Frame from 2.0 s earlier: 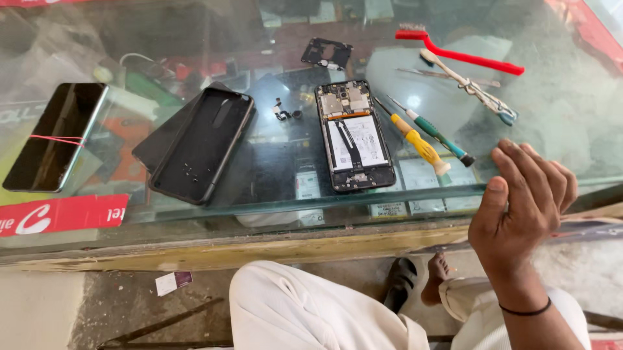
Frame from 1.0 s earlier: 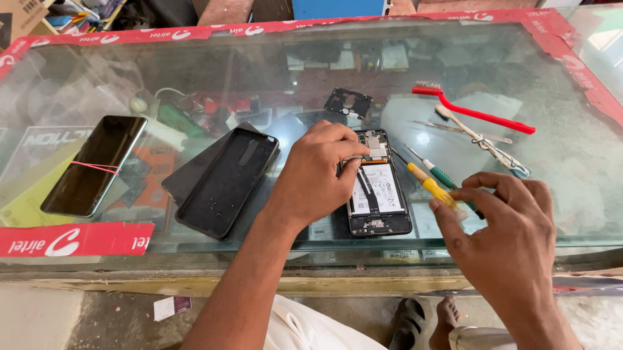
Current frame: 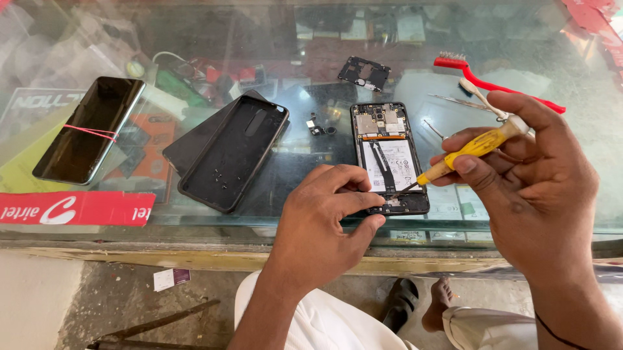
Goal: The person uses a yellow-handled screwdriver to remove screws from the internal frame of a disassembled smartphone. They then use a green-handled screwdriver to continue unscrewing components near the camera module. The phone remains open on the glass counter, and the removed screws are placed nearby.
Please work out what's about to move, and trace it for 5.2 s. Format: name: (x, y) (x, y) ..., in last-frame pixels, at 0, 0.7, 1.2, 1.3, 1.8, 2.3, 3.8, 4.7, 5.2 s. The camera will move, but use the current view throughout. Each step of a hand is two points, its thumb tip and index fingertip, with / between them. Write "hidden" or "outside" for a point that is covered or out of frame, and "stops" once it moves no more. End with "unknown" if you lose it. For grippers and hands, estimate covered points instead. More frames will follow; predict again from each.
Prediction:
yellow-handled screwdriver: (473, 149) (465, 151) (424, 154) (417, 158) (430, 154) (431, 154) (424, 152) (435, 143) (589, 181)
right hand: (463, 158)/(490, 100) (453, 159)/(478, 97) (408, 176)/(434, 116) (402, 179)/(435, 120) (410, 184)/(465, 116) (403, 191)/(468, 118) (411, 187)/(461, 126) (417, 166)/(475, 108) (550, 168)/outside

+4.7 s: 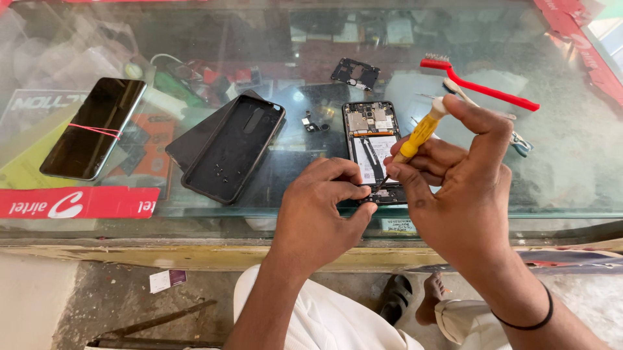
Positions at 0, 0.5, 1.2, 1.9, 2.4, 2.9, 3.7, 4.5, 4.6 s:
yellow-handled screwdriver: (417, 139) (555, 171) (486, 147) (452, 181) (449, 182) stops
left hand: (370, 208)/(366, 193) (369, 213)/(366, 195) (384, 114)/(400, 107) (382, 135)/(395, 131) (382, 134)/(397, 130) (382, 133)/(390, 135) (386, 133)/(394, 137) stops
right hand: (398, 159)/(446, 107) (513, 160)/(599, 148) (475, 161)/(491, 155) (425, 199)/(447, 170) (422, 203)/(442, 175) (419, 203)/(445, 177) (419, 202)/(438, 180) stops

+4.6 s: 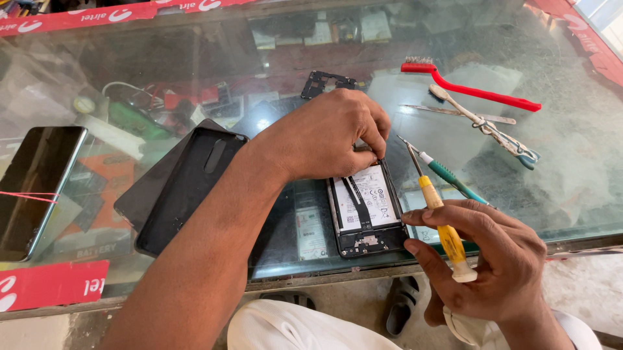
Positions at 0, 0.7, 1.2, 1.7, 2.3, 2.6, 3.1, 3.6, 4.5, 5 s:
yellow-handled screwdriver: (441, 219) (445, 216) (447, 219) (442, 222) (450, 193) (449, 174) (440, 164) stops
black motherboard cover plate: (328, 84) (328, 84) (328, 84) (328, 84) (328, 84) (328, 84) (335, 87) (330, 82) (310, 165) (353, 138)
left hand: (367, 155)/(381, 158) (373, 161)/(382, 154) (374, 160)/(384, 154) (374, 160)/(382, 154) (354, 76)/(375, 62) (245, 113)/(242, 82) (319, 100)/(342, 66) (319, 92)/(330, 68) (292, 184)/(293, 113) (343, 156)/(348, 72)
right hand: (412, 237)/(431, 212) (410, 239)/(435, 212) (412, 239)/(438, 213) (413, 240)/(433, 218) (441, 211)/(437, 180) (442, 207)/(435, 170) (434, 203)/(431, 169) (428, 207)/(434, 167) (430, 200)/(428, 178) (422, 207)/(428, 176)

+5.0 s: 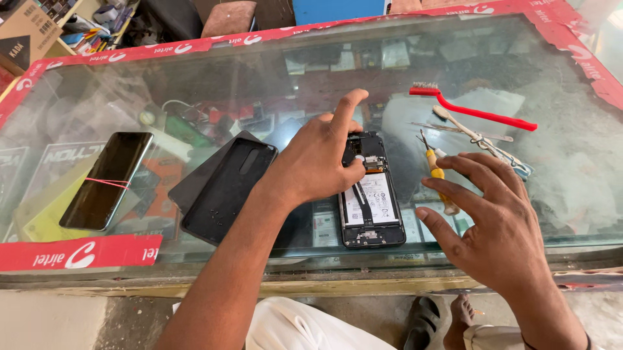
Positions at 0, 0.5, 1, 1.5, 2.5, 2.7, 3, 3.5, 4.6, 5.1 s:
opened smartphone with exposed battery: (370, 189) (370, 189) (389, 237) (401, 344) outside outside outside outside outside outside
black motherboard cover plate: (364, 152) (363, 155) (379, 192) (388, 285) outside outside outside outside outside outside
left hand: (354, 166)/(360, 96) (341, 150)/(357, 113) (358, 188)/(372, 151) (383, 318)/(356, 258) outside/(409, 341) outside/(410, 345) outside outside outside outside
right hand: (421, 212)/(426, 185) (429, 219)/(438, 195) (439, 283)/(412, 267) outside outside outside outside outside outside outside

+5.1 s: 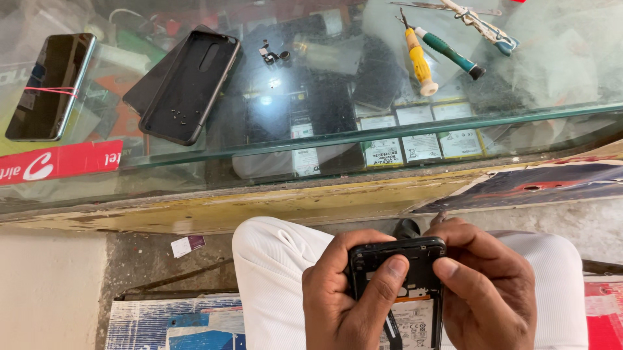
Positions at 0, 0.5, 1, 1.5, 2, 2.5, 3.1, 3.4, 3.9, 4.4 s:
opened smartphone with exposed battery: (398, 306) (409, 303) (414, 305) (413, 300) (411, 301) (409, 301) (406, 293) (384, 247) (375, 177) (371, 149)
black motherboard cover plate: (399, 266) (412, 269) (417, 273) (418, 268) (416, 268) (411, 267) (402, 256) (377, 203) (364, 136) (361, 101)
left hand: (399, 256)/(396, 250) (398, 258)/(407, 253) (401, 260)/(409, 256) (407, 250)/(408, 236) (412, 251)/(412, 236) (412, 259)/(410, 238) (405, 244)/(403, 227) (381, 191)/(381, 178) (374, 112)/(370, 102) (378, 72)/(382, 69)
right hand: (448, 266)/(436, 247) (451, 260)/(444, 249) (436, 257)/(439, 249) (444, 251)/(436, 242) (441, 263)/(431, 247) (448, 259)/(425, 245) (442, 242)/(421, 236) (429, 209)/(401, 194) (402, 150)/(391, 139) (402, 143)/(387, 106)

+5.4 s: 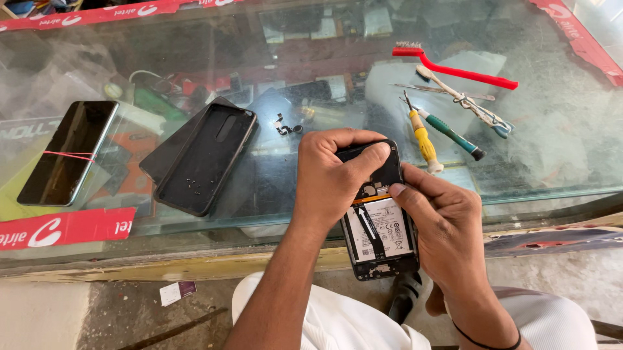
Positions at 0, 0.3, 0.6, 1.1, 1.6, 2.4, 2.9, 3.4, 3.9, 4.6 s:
opened smartphone with exposed battery: (377, 210) (377, 211) (376, 211) (376, 211) (374, 216) (381, 185) (376, 183) (376, 178) stops
black motherboard cover plate: (370, 169) (371, 170) (370, 170) (370, 172) (368, 175) (381, 138) (374, 137) (373, 133) stops
left hand: (383, 146)/(387, 143) (381, 147)/(385, 144) (381, 145)/(385, 146) (379, 156)/(386, 146) (381, 156)/(385, 147) (355, 148)/(367, 126) (349, 147)/(362, 127) (348, 143)/(357, 121) stops
right hand: (397, 188)/(391, 167) (397, 187)/(391, 168) (396, 189)/(391, 168) (398, 188)/(391, 169) (396, 181)/(384, 171) (412, 145)/(397, 136) (416, 143)/(399, 140) (440, 143)/(409, 137) (436, 148)/(410, 135) (427, 159)/(403, 133)

